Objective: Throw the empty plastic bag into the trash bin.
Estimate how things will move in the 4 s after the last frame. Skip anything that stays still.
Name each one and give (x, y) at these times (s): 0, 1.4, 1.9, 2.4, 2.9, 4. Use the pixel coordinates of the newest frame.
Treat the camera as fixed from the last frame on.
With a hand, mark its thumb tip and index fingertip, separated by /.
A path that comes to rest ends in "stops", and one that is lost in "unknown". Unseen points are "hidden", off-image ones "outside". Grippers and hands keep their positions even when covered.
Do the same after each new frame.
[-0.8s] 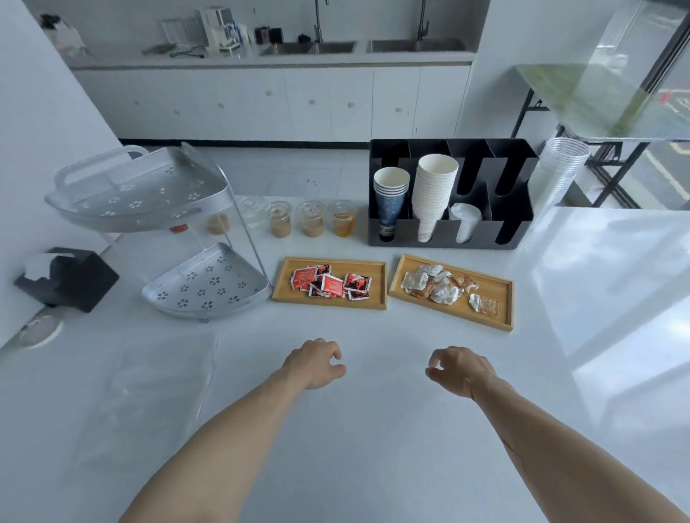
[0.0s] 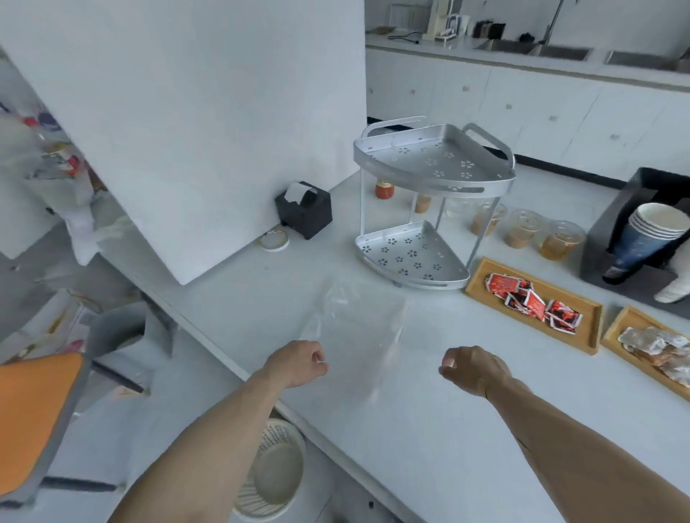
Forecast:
clear plastic bag: (347, 350) (344, 369) (340, 372) (257, 391) (164, 445) (243, 471)
clear plastic bag: (364, 321) (361, 320) (383, 321) (313, 337) (209, 399) (268, 462)
left hand: (326, 366)/(322, 362) (309, 341)/(303, 331) (299, 337)/(303, 336) (214, 369)/(220, 364) (123, 428)/(126, 438) (232, 478)/(234, 467)
right hand: (443, 362)/(443, 362) (390, 306)/(382, 290) (406, 310)/(394, 310) (335, 323)/(318, 312) (230, 383)/(217, 379) (279, 459)/(277, 449)

